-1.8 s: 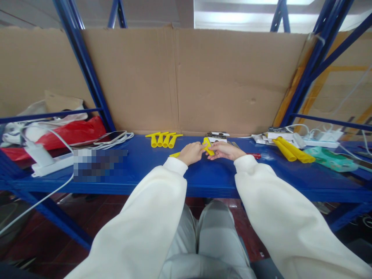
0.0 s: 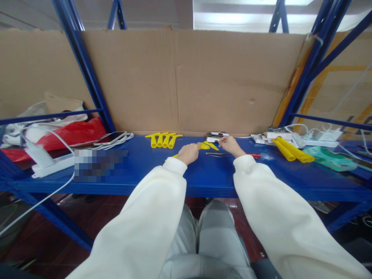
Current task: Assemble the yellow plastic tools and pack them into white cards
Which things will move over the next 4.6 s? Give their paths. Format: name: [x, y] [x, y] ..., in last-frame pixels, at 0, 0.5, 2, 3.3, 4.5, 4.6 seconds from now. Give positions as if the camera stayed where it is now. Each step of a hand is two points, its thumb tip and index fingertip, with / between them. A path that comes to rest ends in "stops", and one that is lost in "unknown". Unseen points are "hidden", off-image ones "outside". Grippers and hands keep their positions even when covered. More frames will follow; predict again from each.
yellow T-shaped plastic scraper: [189, 152] [187, 154] [188, 154] [188, 154] [199, 157] [199, 156]
left hand: [196, 150]/[200, 144] [195, 152]/[198, 150] [195, 153]/[199, 149] [196, 153]/[200, 149] [208, 146]/[208, 144] [207, 146]/[208, 144]
right hand: [218, 143]/[216, 143] [228, 149]/[223, 147] [228, 148]/[224, 148] [227, 149]/[223, 148] [208, 140]/[213, 139] [208, 140]/[212, 139]

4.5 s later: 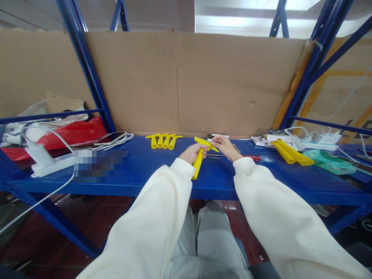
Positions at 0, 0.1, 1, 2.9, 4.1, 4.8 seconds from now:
yellow T-shaped plastic scraper: [199, 158] [200, 157] [200, 158] [189, 156] stops
red-handled screwdriver: [246, 157] [246, 157] [246, 157] [240, 155] [233, 152] [232, 152]
left hand: [208, 148]/[208, 145] [207, 148]/[208, 145] [209, 148]/[208, 145] [195, 150]/[195, 148] [198, 150]/[195, 148] [195, 151]/[197, 150]
right hand: [208, 142]/[213, 141] [208, 142]/[212, 141] [210, 145]/[213, 140] [236, 160]/[240, 157] [228, 157]/[231, 153] [227, 157]/[231, 153]

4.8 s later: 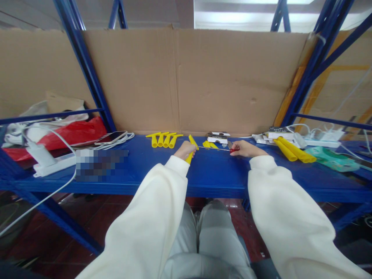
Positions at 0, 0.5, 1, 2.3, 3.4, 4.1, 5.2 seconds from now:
right hand: [228, 155]/[232, 151] [225, 153]/[230, 154] [225, 154]/[229, 150] [221, 154]/[228, 155] [222, 155]/[225, 153] [224, 154]/[225, 151] [223, 154]/[224, 150]

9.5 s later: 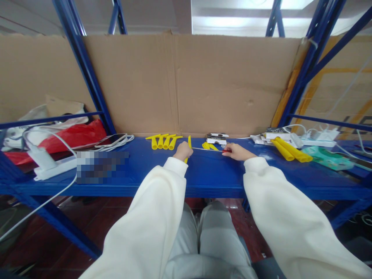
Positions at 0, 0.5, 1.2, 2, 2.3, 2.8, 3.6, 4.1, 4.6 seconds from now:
red-handled screwdriver: [227, 152] [227, 152] [227, 153] [235, 153] stops
left hand: [187, 153]/[187, 151] [187, 153]/[187, 151] [187, 153]/[187, 150] [194, 151]/[196, 151] [198, 153]/[200, 145] [195, 152]/[202, 147] [199, 149]/[204, 146] [201, 151]/[206, 147] [202, 152]/[206, 148]
right hand: [222, 153]/[224, 154] [222, 153]/[224, 155] [221, 154]/[224, 156] [230, 153]/[231, 154] [232, 150]/[230, 153] [234, 147]/[229, 149] [230, 145]/[232, 146] [226, 147]/[222, 147] [226, 147]/[221, 147]

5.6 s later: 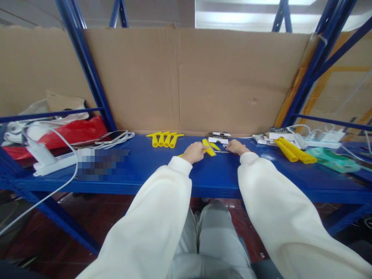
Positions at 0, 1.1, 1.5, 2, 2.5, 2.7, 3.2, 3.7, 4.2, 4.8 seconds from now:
yellow T-shaped plastic scraper: [195, 153] [195, 152] [194, 152] [194, 150] [196, 151] [196, 150] [195, 143] [201, 154] stops
left hand: [204, 151]/[209, 148] [203, 150]/[207, 146] [203, 150]/[207, 146] [202, 148]/[205, 143] [202, 153]/[210, 143] [201, 150]/[210, 145] [199, 141]/[204, 130] [211, 145]/[207, 133] [211, 150]/[209, 138] [211, 152]/[209, 140]
right hand: [226, 149]/[226, 149] [209, 148]/[209, 151] [210, 148]/[209, 151] [209, 144]/[210, 141] [208, 145]/[207, 145] [212, 144]/[208, 144] [230, 145]/[226, 144] [228, 148]/[222, 146] [224, 147]/[223, 149] [223, 147]/[224, 147]

